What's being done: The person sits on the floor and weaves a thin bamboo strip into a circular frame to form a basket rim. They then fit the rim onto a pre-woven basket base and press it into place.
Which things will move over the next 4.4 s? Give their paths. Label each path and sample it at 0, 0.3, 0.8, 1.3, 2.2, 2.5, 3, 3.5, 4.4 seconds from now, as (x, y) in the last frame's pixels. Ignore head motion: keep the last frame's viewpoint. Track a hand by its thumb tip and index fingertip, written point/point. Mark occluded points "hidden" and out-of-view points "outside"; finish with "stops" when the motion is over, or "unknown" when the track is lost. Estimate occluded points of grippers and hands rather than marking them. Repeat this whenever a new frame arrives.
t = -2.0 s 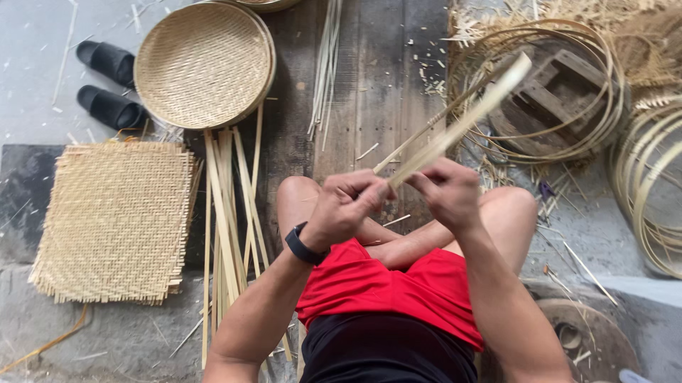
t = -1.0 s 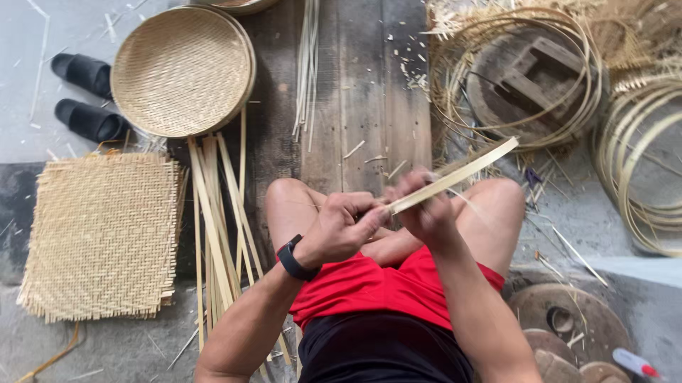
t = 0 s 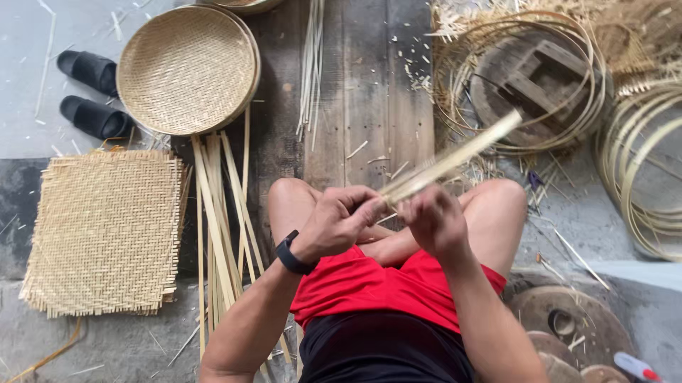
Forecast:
bamboo hoop: (442, 165) (454, 203) (391, 144) (422, 162) (460, 180) (395, 147) (396, 146) (380, 118) (371, 117)
thin bamboo binding strip: (392, 215) (397, 214) (396, 225) (368, 174) (388, 200) (383, 189) (374, 170) (393, 182) (358, 186)
left hand: (379, 205)/(382, 208) (403, 236)/(406, 233) (373, 193)/(377, 197) (377, 207)/(388, 195) (390, 218)/(401, 211) (390, 200)/(394, 188) (384, 185)/(388, 171) (384, 173)/(390, 164) (344, 185)/(342, 164)
right hand: (427, 201)/(425, 214) (386, 168)/(381, 178) (397, 234)/(392, 227) (366, 201)/(372, 190) (366, 158)/(360, 173) (465, 149)/(432, 144) (409, 148)/(401, 155) (399, 212)/(394, 207) (368, 191)/(366, 190)

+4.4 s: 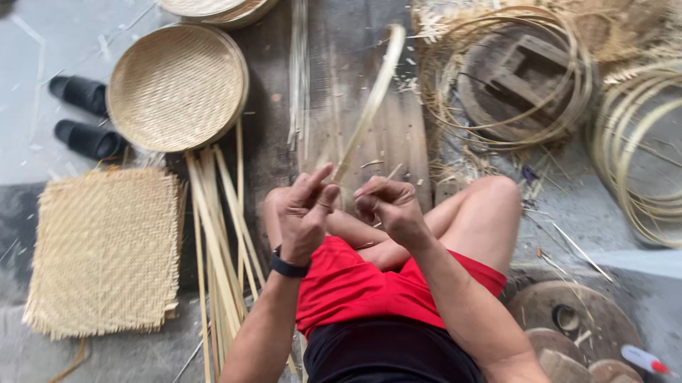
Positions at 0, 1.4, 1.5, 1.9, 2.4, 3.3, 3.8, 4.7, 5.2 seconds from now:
bamboo hoop: (357, 122) (209, 195) (219, 190) (255, 232) (265, 223) (271, 171) (424, 112) (388, 194) (386, 213)
thin bamboo binding strip: (350, 191) (357, 191) (366, 193) (372, 189) (376, 194) hidden hidden hidden hidden
left hand: (335, 192)/(332, 171) (336, 182)/(343, 185) (343, 180)/(353, 183) (360, 175)/(371, 178) (371, 178)/(369, 195) (386, 189)/(389, 213) (317, 140)/(326, 152) (272, 170)/(282, 189) (277, 174)/(287, 190)
right hand: (360, 196)/(357, 195) (364, 187)/(353, 186) (372, 192)/(362, 185) (377, 186)/(382, 188) (375, 195)/(380, 192) (393, 184)/(384, 181) (346, 90)/(345, 98) (492, 112)/(491, 139) (492, 144)/(481, 168)

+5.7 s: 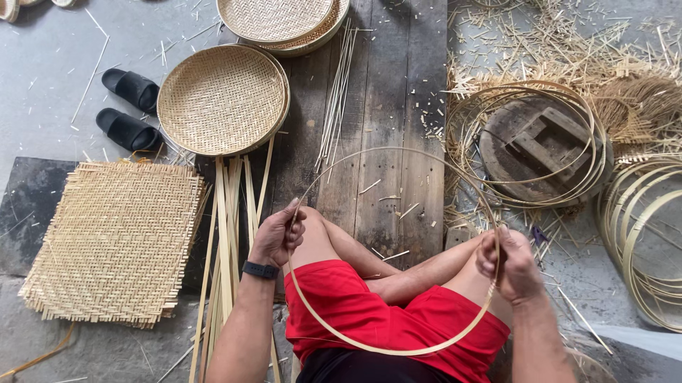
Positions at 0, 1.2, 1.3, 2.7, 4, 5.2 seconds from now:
long flat bamboo strip: hidden hidden hidden (284, 232) (382, 152) (348, 172)
long flat bamboo strip: hidden hidden hidden (272, 239) (247, 203) (391, 172)
long flat bamboo strip: hidden hidden hidden (283, 243) (246, 213) (249, 229)
left hand: (292, 201)/(301, 217) (266, 289)/(247, 290) (255, 287)/(249, 289) (282, 289)/(280, 275) (264, 278)/(265, 267) (344, 263)/(350, 270)
right hand: (505, 228)/(493, 249) (513, 208)/(510, 208) (514, 210)/(511, 210) (285, 334)/(290, 334) (399, 231)/(389, 244) (362, 243)/(358, 246)

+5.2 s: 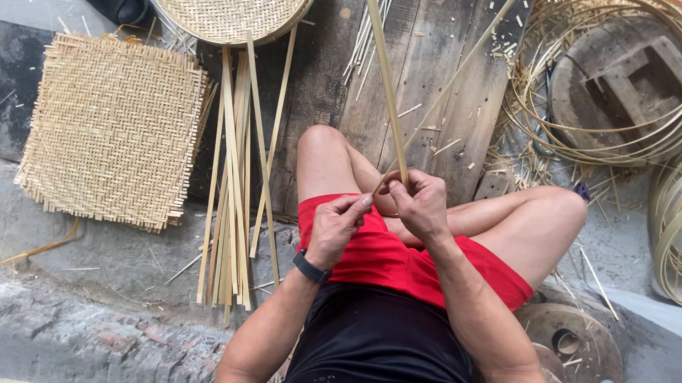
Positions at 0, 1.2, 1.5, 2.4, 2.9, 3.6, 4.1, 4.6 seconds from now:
long flat bamboo strip: (388, 90) (511, 107) (507, 116) (537, 139) (497, 98) (410, 36) (478, 76) (501, 96)
long flat bamboo strip: (442, 98) (378, 204) (377, 209) (378, 234) (342, 222) (295, 163) (284, 231) (294, 245)
thin bamboo binding strip: hidden hidden hidden hidden hidden (412, 42) (403, 128) (407, 148)
left hand: (366, 197)/(371, 205) (394, 211)/(394, 198) (426, 194)/(433, 183) (435, 191)/(436, 203) (402, 172)/(409, 181) (328, 136)/(339, 145) (376, 158)/(384, 162) (384, 175)/(392, 184)
right hand: (390, 179)/(385, 181) (457, 167)/(448, 164) (466, 180)/(451, 176) (472, 174)/(465, 172) (448, 141)/(434, 141) (371, 123)/(362, 115) (402, 159)/(405, 161) (411, 186)/(413, 190)

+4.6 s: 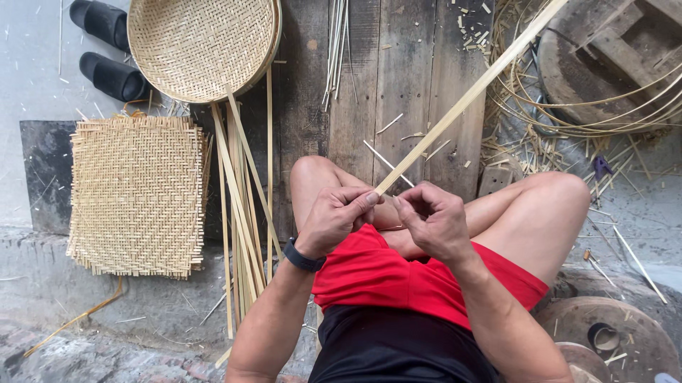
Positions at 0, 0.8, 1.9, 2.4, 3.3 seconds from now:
long flat bamboo strip: (471, 96) (581, 107) (603, 132) (588, 165) (595, 183)
long flat bamboo strip: (296, 279) (265, 273) (253, 275) (268, 307) (264, 298)
thin bamboo binding strip: (389, 165) (336, 147) (342, 187) (417, 138) (422, 161)
left hand: (371, 196)/(382, 201) (395, 205)/(392, 208) (394, 218)/(394, 217) (410, 238)/(415, 246) (408, 245)/(410, 255)
right hand: (400, 202)/(403, 205) (385, 179)/(391, 177) (384, 220)/(391, 219) (377, 183)/(376, 194) (389, 190)/(383, 200)

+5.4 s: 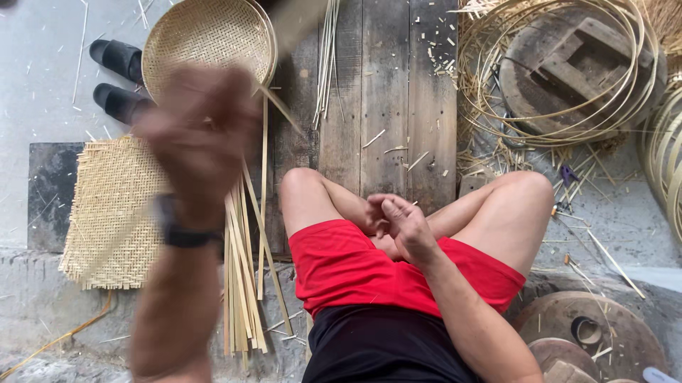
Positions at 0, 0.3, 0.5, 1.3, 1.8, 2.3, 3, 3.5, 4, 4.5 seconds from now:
long flat bamboo strip: (293, 27) (61, 17) (291, 99) (489, 139) (505, 110) (468, 105) (469, 109) (512, 101) (513, 134) (512, 116)
long flat bamboo strip: (117, 239) (106, 226) (100, 219) (179, 259) (228, 248) (234, 274) (261, 269) (259, 248) (234, 228) (255, 287)
thin bamboo binding strip: hidden hidden hidden (356, 186) (357, 182) (427, 269) (288, 159) (420, 269) (424, 283) (409, 202)
left hand: (247, 100)/(239, 80) outside (196, 184)/(225, 144) (349, 191)/(348, 180) (352, 196)/(356, 188) (356, 192)/(361, 186) (373, 187)/(364, 206) (372, 184)/(372, 176) (368, 183)/(369, 173) (395, 206)/(392, 203)
right hand: (388, 204)/(372, 201) (364, 213)/(355, 212) (349, 211)/(347, 198) (352, 175)/(363, 171) (357, 168)/(365, 165) (388, 206)/(380, 201) (373, 203)/(372, 201) (381, 184)/(382, 203) (392, 229)/(404, 245) (409, 150)/(413, 160)

